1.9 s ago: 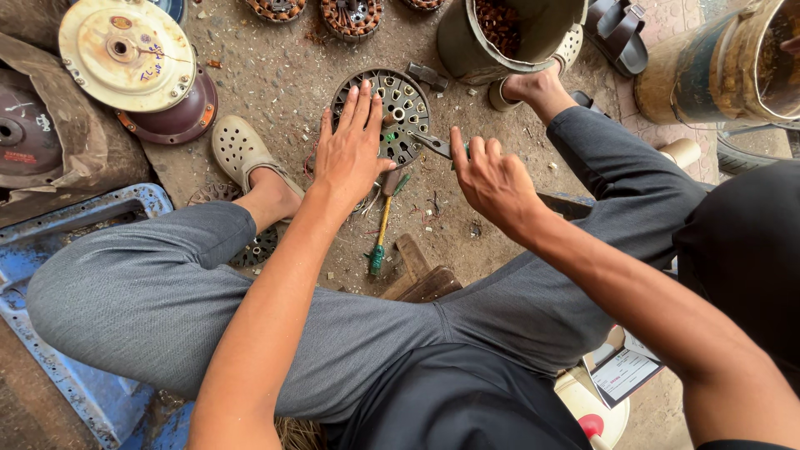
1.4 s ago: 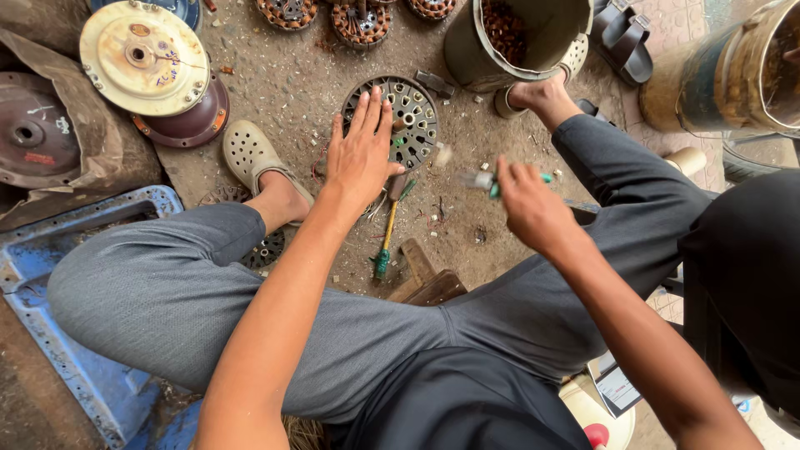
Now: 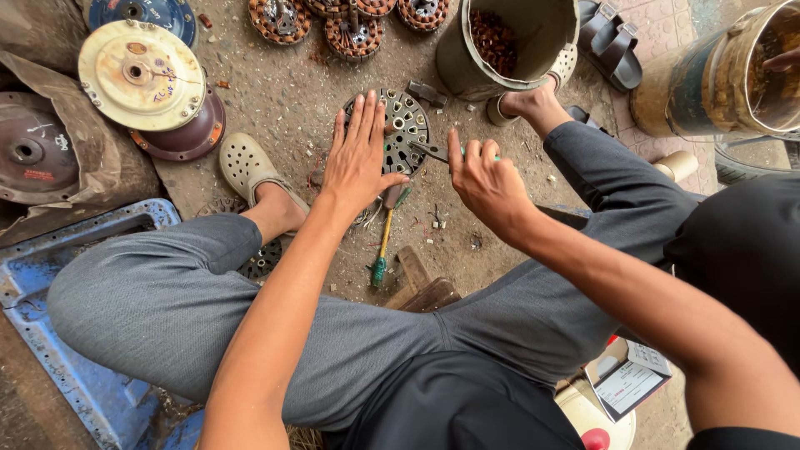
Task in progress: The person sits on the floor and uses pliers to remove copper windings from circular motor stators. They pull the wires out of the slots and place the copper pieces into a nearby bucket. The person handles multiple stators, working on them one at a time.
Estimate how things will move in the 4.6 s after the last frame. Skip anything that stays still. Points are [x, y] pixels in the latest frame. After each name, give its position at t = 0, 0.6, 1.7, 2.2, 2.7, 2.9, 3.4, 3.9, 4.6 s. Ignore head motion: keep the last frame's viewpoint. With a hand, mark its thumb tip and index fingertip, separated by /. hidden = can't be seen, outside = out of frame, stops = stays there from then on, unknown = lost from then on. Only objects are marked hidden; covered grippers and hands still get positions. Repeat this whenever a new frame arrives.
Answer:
green-handled needle-nose pliers: [452, 157] [462, 185] [455, 208] [472, 185] [461, 168] [458, 163] [440, 153] [468, 204] [481, 211]
left hand: [407, 184]/[376, 99] [410, 198]/[392, 111] [417, 184]/[394, 104] [417, 190]/[392, 106] [418, 188]/[392, 104] [414, 188]/[390, 107] [414, 185]/[389, 108] [415, 188]/[401, 97] [418, 181]/[400, 105]
right hand: [473, 165]/[454, 130] [466, 197]/[460, 167] [462, 230]/[436, 219] [479, 207]/[473, 163] [480, 172]/[469, 140] [473, 163]/[487, 174] [459, 164]/[463, 167] [461, 215]/[448, 221] [478, 227]/[479, 220]

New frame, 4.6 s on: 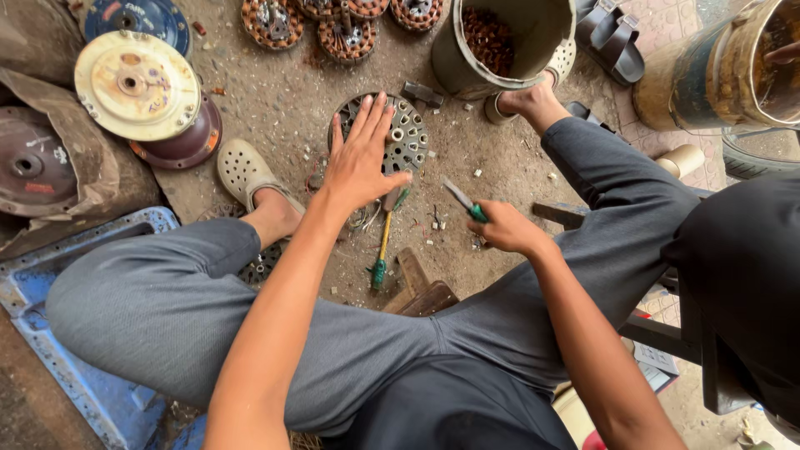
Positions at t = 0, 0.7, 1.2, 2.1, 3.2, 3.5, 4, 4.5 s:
green-handled needle-nose pliers: [474, 210] [477, 202] [424, 176] [415, 142] [427, 148] [419, 139] [420, 170] [420, 161]
slotted grey metal stator with shaft: [388, 138] [383, 150] [386, 153] [383, 158] [381, 152] stops
left hand: [408, 183]/[386, 108] [395, 155]/[383, 146] [396, 160]/[395, 143] [388, 159]/[389, 152] [380, 155]/[386, 142] [382, 154]/[386, 144] [389, 157]/[388, 143] [393, 151]/[390, 140]
right hand: [471, 226]/[472, 220] [466, 211]/[461, 204] [433, 209]/[428, 151] [438, 169]/[426, 151] [463, 174]/[419, 130] [444, 174]/[416, 130] [430, 200]/[417, 141] [417, 196]/[418, 145]

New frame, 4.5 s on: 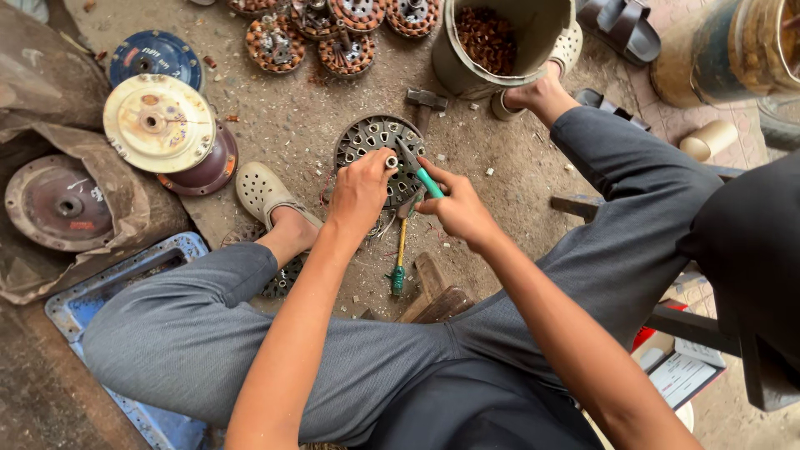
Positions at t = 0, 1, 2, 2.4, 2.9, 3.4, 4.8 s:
green-handled needle-nose pliers: [421, 174] [410, 133] [513, 141] [467, 174] [444, 245] [438, 239] [453, 293]
slotted grey metal stator with shaft: [386, 165] [385, 156] [388, 152] [389, 149] [383, 166] [383, 183] [353, 199]
left hand: [393, 166]/[390, 156] [397, 156]/[395, 146] [391, 156]/[386, 141] [394, 150]/[387, 140] [337, 127]/[352, 129] [333, 141]/[352, 135] [282, 155]/[305, 138]
right hand: [420, 209]/[418, 157] [439, 161]/[442, 146] [478, 168]/[535, 114] [458, 208]/[477, 155] [457, 296]/[432, 236] [454, 290]/[406, 240] [487, 370]/[412, 294]

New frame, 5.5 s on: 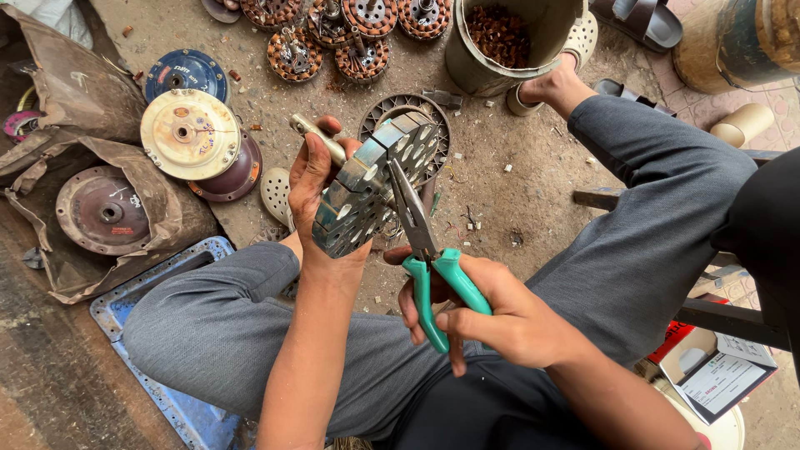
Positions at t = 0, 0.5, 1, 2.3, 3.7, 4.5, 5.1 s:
green-handled needle-nose pliers: [431, 260] [453, 258] [451, 357] [509, 216] [466, 158] [482, 202] [454, 194]
slotted grey metal stator with shaft: [374, 184] [372, 186] [358, 188] [404, 138] stops
left hand: [308, 142]/[333, 125] [309, 143]/[333, 126] [294, 142]/[322, 130] [398, 126]/[403, 112] [401, 178]/[380, 102] [402, 175]/[379, 100] [398, 183]/[379, 103]
right hand: [439, 319]/[394, 247] [511, 321]/[424, 295] [523, 417]/[435, 398] [507, 242]/[504, 206] [495, 175]/[458, 137] [485, 222]/[473, 211] [467, 213]/[457, 178]

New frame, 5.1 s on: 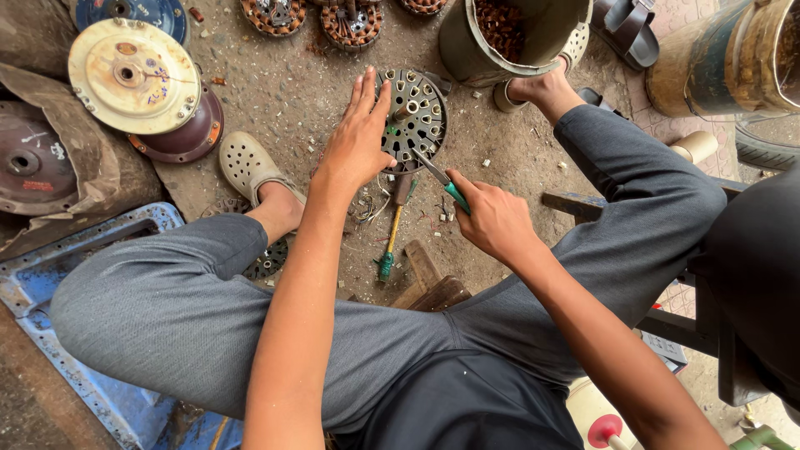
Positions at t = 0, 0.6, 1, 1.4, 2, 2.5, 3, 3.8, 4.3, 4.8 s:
green-handled needle-nose pliers: [450, 188] [453, 162] [458, 159] [447, 203] [467, 167] [459, 154] [454, 155] [471, 188] [456, 155] [486, 149]
right hand: [462, 208]/[455, 171] [492, 181]/[446, 148] [475, 165]/[452, 133] [464, 199]/[436, 182] [472, 183]/[465, 141] [479, 159]/[449, 129] [475, 158]/[450, 127] [472, 204]/[460, 168] [486, 161]/[452, 125] [481, 161]/[482, 123]

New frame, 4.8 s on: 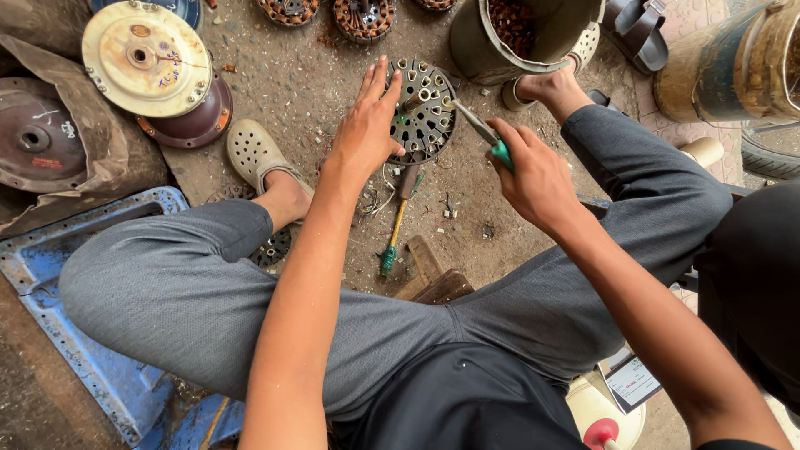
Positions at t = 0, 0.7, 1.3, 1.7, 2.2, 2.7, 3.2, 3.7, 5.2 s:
green-handled needle-nose pliers: [495, 145] [443, 191] [437, 193] [440, 191] [432, 225] [439, 194] [438, 194] [442, 193] [459, 186]
left hand: [399, 155]/[396, 68] [390, 140]/[399, 72] stops
right hand: [489, 156]/[492, 119] [449, 198]/[421, 203] [433, 206]/[418, 216] [436, 205]/[425, 215] [429, 247]/[418, 238] [440, 208]/[426, 213] [438, 212]/[421, 218] [440, 210]/[429, 218] [454, 218]/[452, 166]

